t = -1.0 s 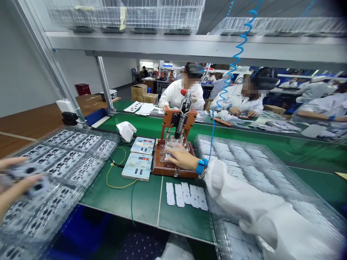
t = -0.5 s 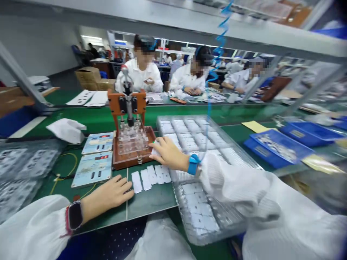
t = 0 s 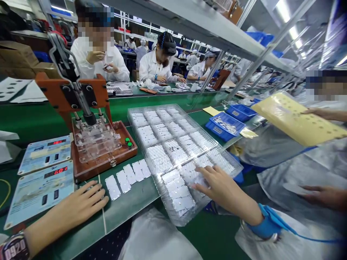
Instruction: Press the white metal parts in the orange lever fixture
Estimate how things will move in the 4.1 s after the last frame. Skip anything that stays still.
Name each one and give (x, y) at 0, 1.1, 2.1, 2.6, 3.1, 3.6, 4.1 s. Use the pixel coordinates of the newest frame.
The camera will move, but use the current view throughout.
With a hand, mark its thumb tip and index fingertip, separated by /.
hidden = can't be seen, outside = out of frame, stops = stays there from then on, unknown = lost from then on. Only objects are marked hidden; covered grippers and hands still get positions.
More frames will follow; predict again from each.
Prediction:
white metal plate: hidden (91, 198) (90, 150) (92, 149) (95, 150) stops
white metal plate: hidden hidden (108, 190) (115, 188) (119, 145) (112, 144) (110, 143)
left hand: (88, 198)/(108, 201) (93, 205)/(94, 185) (98, 152)/(98, 137) (97, 152)/(98, 140) (98, 153)/(100, 141) (96, 152)/(101, 142) (94, 152)/(100, 141)
right hand: (193, 185)/(196, 172) (186, 171)/(182, 168) (110, 203)/(101, 189) (110, 209)/(96, 192) (119, 156)/(111, 143) (110, 149)/(107, 142) (113, 132)/(110, 130)

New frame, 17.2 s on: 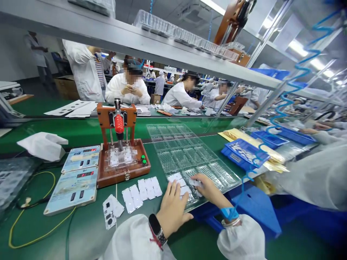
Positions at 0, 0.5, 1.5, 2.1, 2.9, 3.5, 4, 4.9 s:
red-handled fixture lever: (119, 123) (119, 123) (119, 123) (119, 123) (118, 126) (114, 127) (113, 128) hidden
left hand: (196, 216)/(188, 193) (194, 212)/(186, 190) (190, 211)/(188, 193) (194, 214)/(190, 193) (112, 210)/(110, 189) (87, 205)/(76, 186) (125, 226)/(125, 196) (127, 214)/(128, 193)
right hand: (198, 186)/(191, 178) (200, 184)/(192, 181) (207, 187)/(197, 185) (196, 183)/(190, 182) (114, 135)/(105, 127) (114, 135)/(105, 128) (114, 134)/(105, 123) unknown

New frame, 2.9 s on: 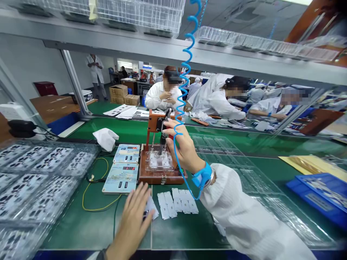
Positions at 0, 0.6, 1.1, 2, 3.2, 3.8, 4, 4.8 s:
red-handled fixture lever: (171, 132) (169, 132) (170, 134) hidden (169, 95) stops
left hand: (149, 209)/(150, 188) (129, 196)/(124, 177) (158, 231)/(161, 200) (160, 218)/(162, 198) (156, 213)/(158, 193) (157, 217)/(157, 196) (157, 217)/(157, 196) (148, 213)/(151, 188)

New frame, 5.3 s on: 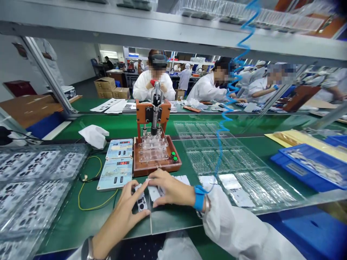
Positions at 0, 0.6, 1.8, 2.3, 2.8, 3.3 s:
white metal plate with black cutouts: (142, 200) (147, 153) stops
white metal plate: (154, 192) (160, 151) stops
left hand: (144, 206)/(147, 181) (149, 156)/(148, 148) (150, 157)/(153, 148) (153, 158)/(154, 152) (155, 157)/(157, 149) (156, 158)/(157, 148)
right hand: (153, 206)/(146, 183) (159, 155)/(154, 148) (148, 77)/(147, 80) stops

